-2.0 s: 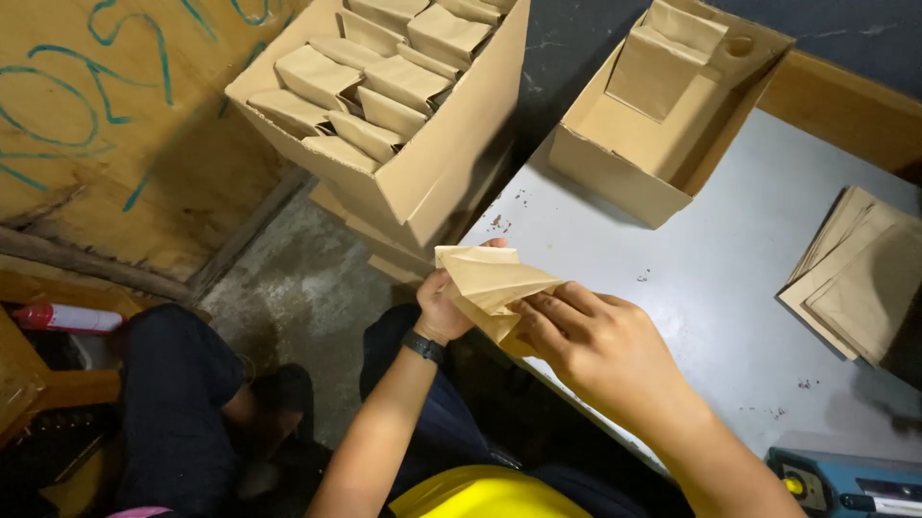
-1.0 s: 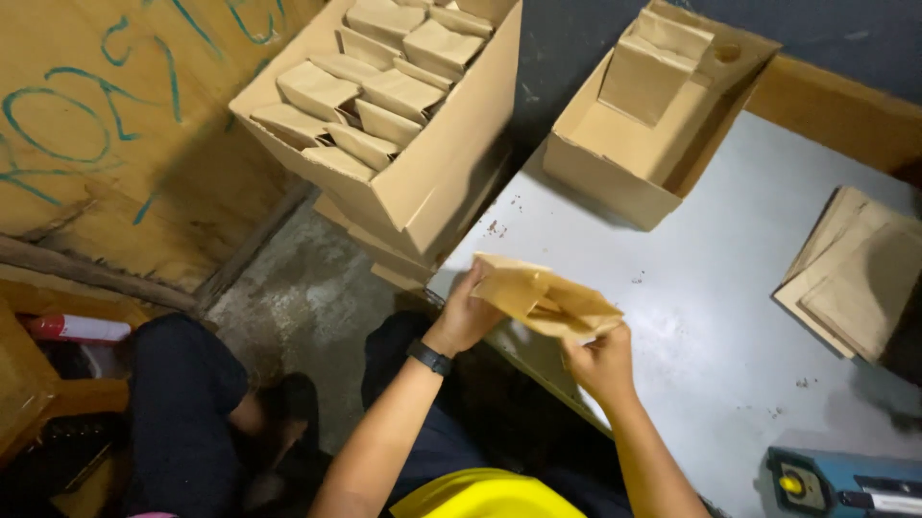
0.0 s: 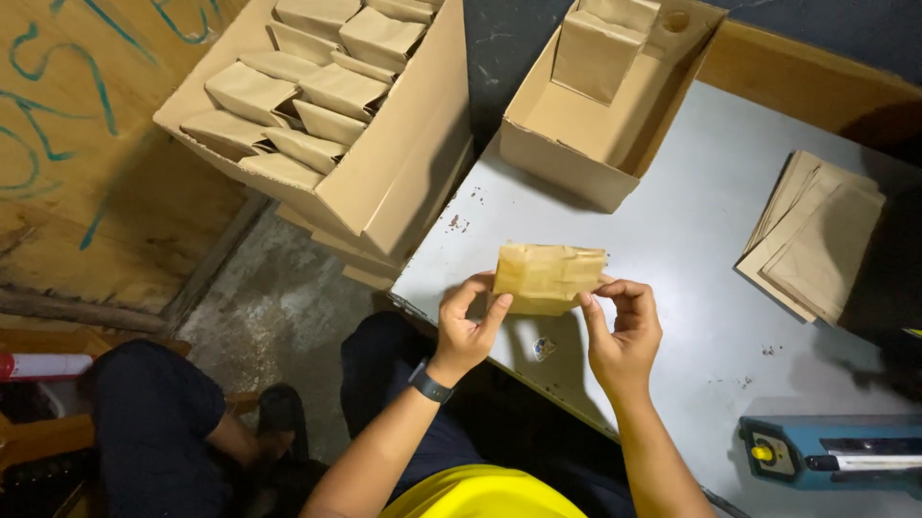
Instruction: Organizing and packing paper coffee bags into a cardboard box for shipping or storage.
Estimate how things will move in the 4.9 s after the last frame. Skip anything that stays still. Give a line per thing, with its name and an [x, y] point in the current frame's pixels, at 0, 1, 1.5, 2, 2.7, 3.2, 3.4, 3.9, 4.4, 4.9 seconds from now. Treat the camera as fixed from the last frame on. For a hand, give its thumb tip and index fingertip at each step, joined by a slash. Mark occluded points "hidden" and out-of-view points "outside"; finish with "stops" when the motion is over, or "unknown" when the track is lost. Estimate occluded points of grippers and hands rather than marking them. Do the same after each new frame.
folded brown paper bag: [547, 278] [525, 295] [563, 251] [589, 75] [592, 87] stops
large open cardboard box of paper bags: [320, 104] [320, 104] [320, 104] [320, 104] [316, 82] [317, 96] [294, 126] [455, 260] [495, 285] [557, 311]
folded brown paper bag: hidden hidden hidden hidden hidden hidden hidden [435, 156] [478, 181] [509, 210]
folded brown paper bag: hidden hidden hidden hidden hidden hidden hidden [462, 205] [506, 217] [551, 237]
folded brown paper bag: hidden hidden hidden hidden hidden hidden hidden [440, 249] [507, 260] [568, 278]
folded brown paper bag: hidden hidden hidden hidden hidden hidden hidden [503, 279] [554, 284] [630, 291]
folded brown paper bag: hidden hidden hidden hidden hidden hidden hidden [483, 326] [549, 328] [637, 334]
folded brown paper bag: hidden hidden hidden hidden hidden hidden hidden [526, 363] [585, 369] [691, 359]
folded brown paper bag: hidden hidden hidden hidden hidden hidden hidden [312, 203] [374, 236] [428, 290]
folded brown paper bag: hidden hidden hidden hidden hidden hidden hidden [348, 241] [409, 270] [477, 309]
left hand: [507, 294]/[505, 288] [524, 308]/[522, 309] [469, 245]/[469, 246] [477, 240]/[474, 247] [473, 244]/[467, 251] [441, 270]/[448, 267] [378, 319]/[394, 318] [296, 328]/[320, 296] [338, 202]/[308, 174] [390, 285]/[361, 248]
right hand: [586, 296]/[604, 293] [546, 310]/[541, 316] [603, 256]/[594, 251] [635, 61]/[644, 76] [294, 205]/[311, 171] [317, 200]/[323, 196] [326, 213]/[306, 206] [582, 377]/[579, 381] [646, 377]/[627, 350] [685, 391]/[745, 333]

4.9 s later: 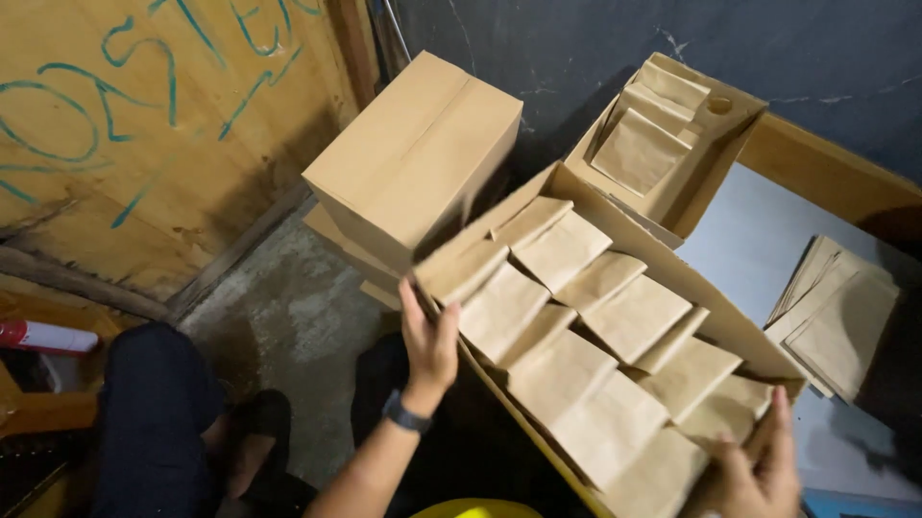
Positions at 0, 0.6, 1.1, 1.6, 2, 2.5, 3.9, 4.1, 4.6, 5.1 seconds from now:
large open cardboard box of paper bags: [602, 348] [637, 368] [631, 364] stops
folded brown paper bag: [562, 249] [571, 266] [571, 266] [576, 267] [581, 264] [571, 254] [651, 265] [626, 282] [562, 282] [574, 260]
folded brown paper bag: [601, 279] [617, 288] stops
folded brown paper bag: [635, 317] [670, 316] stops
folded brown paper bag: [673, 338] [720, 322] stops
folded brown paper bag: [691, 377] [747, 355] stops
folded brown paper bag: [728, 410] [803, 374] stops
folded brown paper bag: [501, 311] [526, 342] stops
folded brown paper bag: [537, 335] [564, 362] stops
left hand: [453, 302]/[426, 265] [538, 280]/[530, 246] [507, 256]/[529, 209] [530, 261]/[550, 267] [581, 300]/[549, 288] [540, 275]/[541, 280] [592, 272]/[603, 273] [559, 300]/[596, 276] [516, 250]/[545, 232] [541, 267]/[559, 244]
right hand: [718, 440]/[779, 391] [774, 436]/[806, 387] [778, 434]/[807, 388] [780, 430]/[805, 389] [779, 431]/[802, 390] [777, 428]/[799, 390] [626, 296]/[639, 243] [616, 303]/[614, 280] [586, 291]/[572, 271] [608, 285]/[606, 254]

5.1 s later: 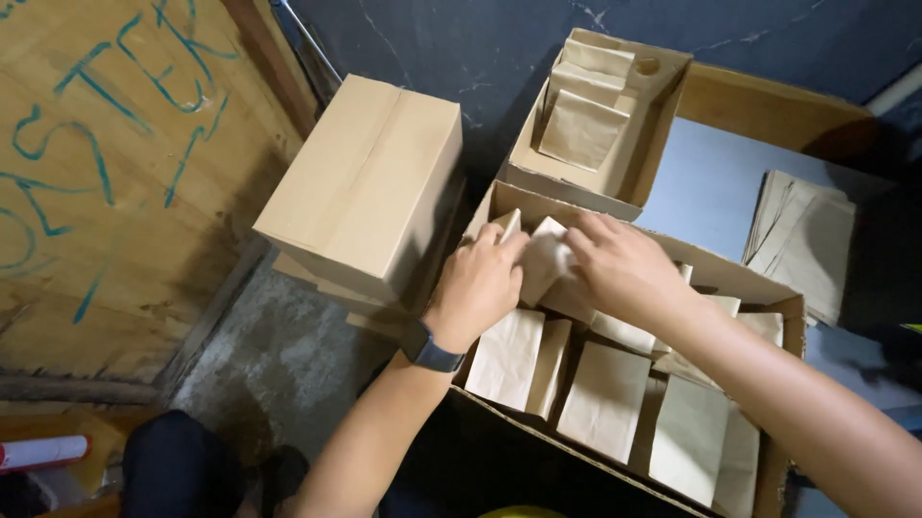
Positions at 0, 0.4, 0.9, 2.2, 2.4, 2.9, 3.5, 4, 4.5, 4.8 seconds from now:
folded brown paper bag: [543, 259] [559, 276] [533, 249] [522, 235] [519, 236] stops
folded brown paper bag: [572, 295] [592, 294] [567, 251] [549, 265] [547, 266] [539, 248] hidden hidden [547, 264] [543, 253]
folded brown paper bag: [624, 327] [624, 327] [624, 327] [637, 301] [624, 303] [613, 299] [619, 233] [692, 246] [640, 290] [611, 270]
left hand: [514, 272]/[526, 245] [514, 276]/[511, 267] [504, 258]/[508, 240] [532, 285]/[530, 275] [528, 279]/[533, 278] [558, 317]/[552, 291] [533, 231]/[521, 267] [554, 216]/[561, 250] [527, 283]/[543, 226] [531, 274]/[545, 237]
right hand: [583, 273]/[575, 244] [608, 294]/[602, 291] [571, 272]/[559, 271] [668, 304]/[621, 299] [642, 303]/[616, 302] [599, 266]/[598, 280] [625, 219]/[667, 182] [593, 284]/[601, 201] [630, 299]/[585, 264] [570, 308]/[548, 284]

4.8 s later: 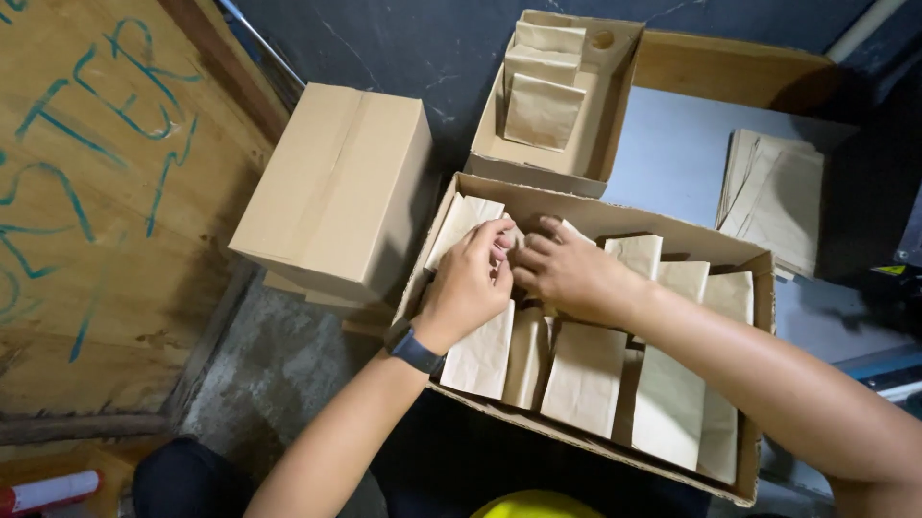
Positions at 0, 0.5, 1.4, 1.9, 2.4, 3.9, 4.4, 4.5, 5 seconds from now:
folded brown paper bag: [555, 252] [533, 247] [536, 251] [534, 248] [527, 246] [532, 256] stops
folded brown paper bag: [634, 259] [634, 259] [622, 287] [566, 260] [559, 261] [574, 254] stops
folded brown paper bag: [681, 285] [681, 285] [681, 285] [681, 285] [681, 285] [711, 267] [725, 270] [729, 271] [680, 261]
folded brown paper bag: [729, 301] [729, 301] [729, 301] [729, 301] [729, 301] [729, 301] [729, 301] [729, 301] [756, 326]
left hand: [500, 263]/[509, 225] [535, 285]/[527, 264] [541, 296]/[522, 272] [538, 288]/[521, 270] [533, 277]/[517, 271] [535, 302]/[558, 247] [644, 264]/[613, 186] [637, 265]/[621, 186] [633, 281]/[639, 237]
right hand: [547, 292]/[521, 271] [559, 266]/[544, 247] [628, 287]/[637, 266] [556, 273]/[550, 261] [564, 260]/[582, 211] [737, 248]/[695, 228] [668, 276]/[652, 266] [667, 289]/[663, 266] [711, 306]/[717, 294]

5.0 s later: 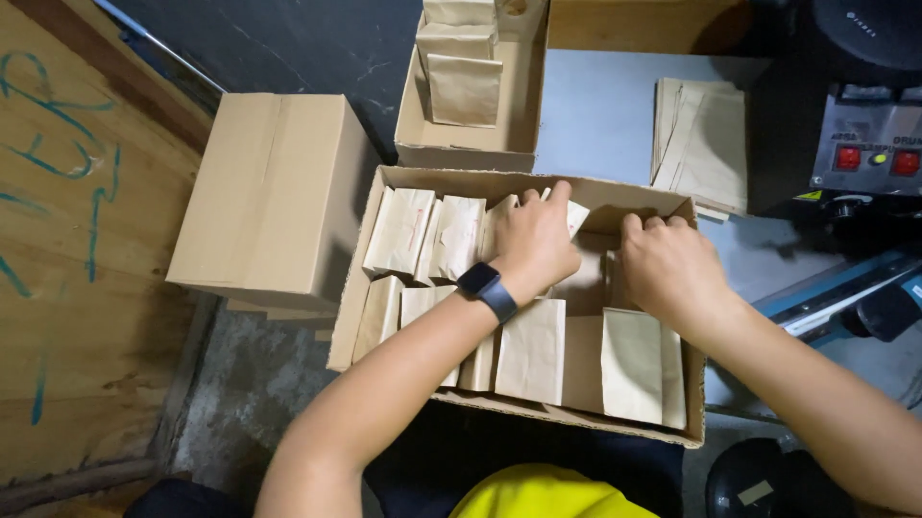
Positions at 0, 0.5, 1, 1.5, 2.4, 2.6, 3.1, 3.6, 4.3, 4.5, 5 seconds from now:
folded brown paper bag: [457, 237] [457, 237] [457, 237] [457, 237] [439, 233] [435, 232] [438, 239] stops
folded brown paper bag: [497, 227] [497, 227] hidden hidden hidden hidden [495, 211] [507, 213] [473, 236] stops
folded brown paper bag: [562, 223] [546, 224] [536, 244] [527, 243] [512, 242] [513, 241] [531, 241] [537, 234] [499, 232] stops
folded brown paper bag: [624, 278] [620, 279] [616, 277] [603, 268] [569, 256] [569, 257] [572, 258] [565, 248] [530, 247] [528, 244] [536, 255]
left hand: [563, 245]/[562, 201] [544, 240]/[537, 204] [530, 220]/[520, 188] [539, 229]/[524, 191] [500, 223]/[493, 226] [506, 240]/[490, 228] [550, 278]/[522, 220] [559, 275]/[538, 220] [439, 208]/[408, 185] [444, 211]/[412, 185] [410, 224]/[395, 216]
right hand: [639, 258]/[644, 245] [629, 254]/[644, 238] [630, 250]/[645, 227] [614, 269]/[634, 238] [578, 256]/[597, 232] [580, 251]/[600, 226] [577, 256]/[599, 233] [561, 245]/[582, 226] [535, 241]/[550, 229] [531, 240]/[541, 228] [539, 223]/[562, 238]

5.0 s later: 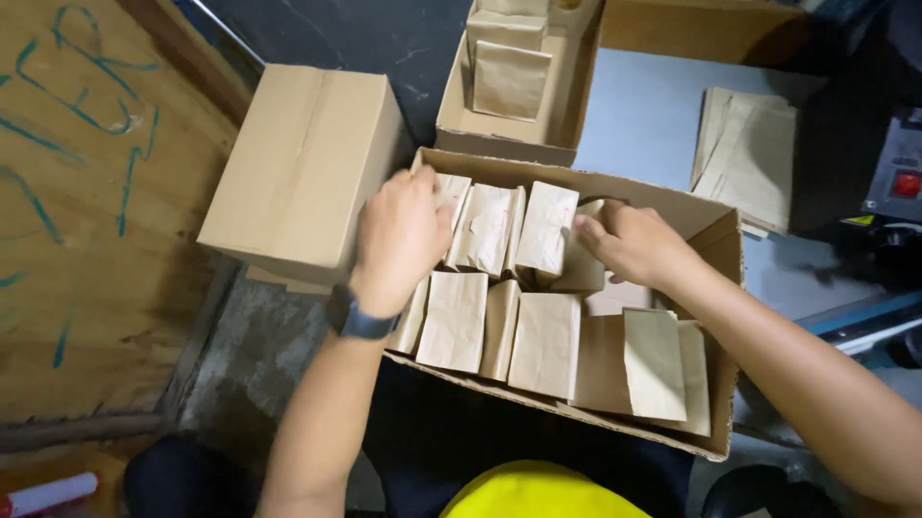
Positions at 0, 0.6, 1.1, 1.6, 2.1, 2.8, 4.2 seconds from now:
folded brown paper bag: [452, 321] [452, 321] [466, 320] [455, 304] hidden [336, 362] [351, 337]
left hand: [447, 210]/[433, 200] [411, 314]/[403, 280] [482, 313]/[461, 294] [459, 319]/[454, 322] [373, 286]/[360, 331] [424, 344]/[424, 323] [388, 357]/[389, 321]
right hand: [579, 220]/[598, 239] [567, 259]/[579, 221] [588, 233]/[604, 265] [604, 226]/[642, 270] [524, 283]/[523, 236] [500, 326]/[480, 281] [487, 323]/[472, 310]

